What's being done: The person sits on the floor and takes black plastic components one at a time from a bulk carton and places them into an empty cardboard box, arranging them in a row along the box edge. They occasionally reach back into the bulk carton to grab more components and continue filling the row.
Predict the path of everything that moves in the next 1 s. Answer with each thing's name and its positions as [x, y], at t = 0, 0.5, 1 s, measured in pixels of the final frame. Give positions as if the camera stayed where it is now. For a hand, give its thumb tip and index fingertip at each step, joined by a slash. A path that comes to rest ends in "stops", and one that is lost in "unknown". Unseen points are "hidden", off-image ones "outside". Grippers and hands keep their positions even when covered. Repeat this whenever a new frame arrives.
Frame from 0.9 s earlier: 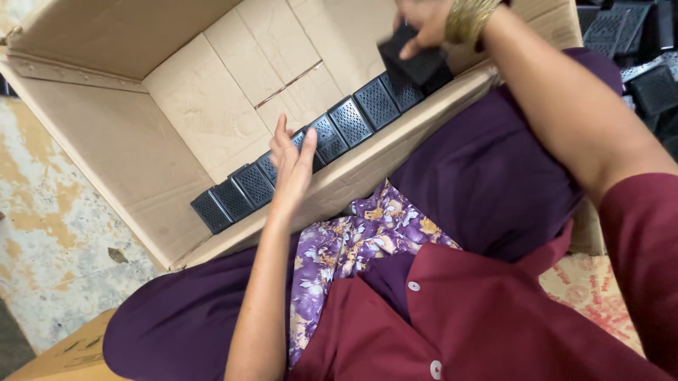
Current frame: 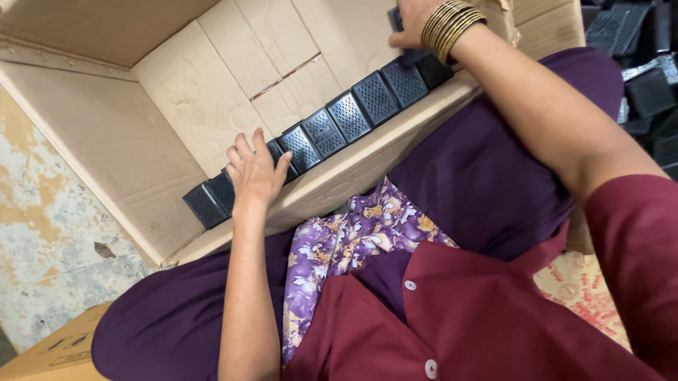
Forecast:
left hand: [290, 156]/[257, 131] [277, 163]/[253, 148] [264, 176]/[238, 150]
right hand: [388, 44]/[405, 15] [425, 52]/[424, 44] [610, 72]/[617, 69]

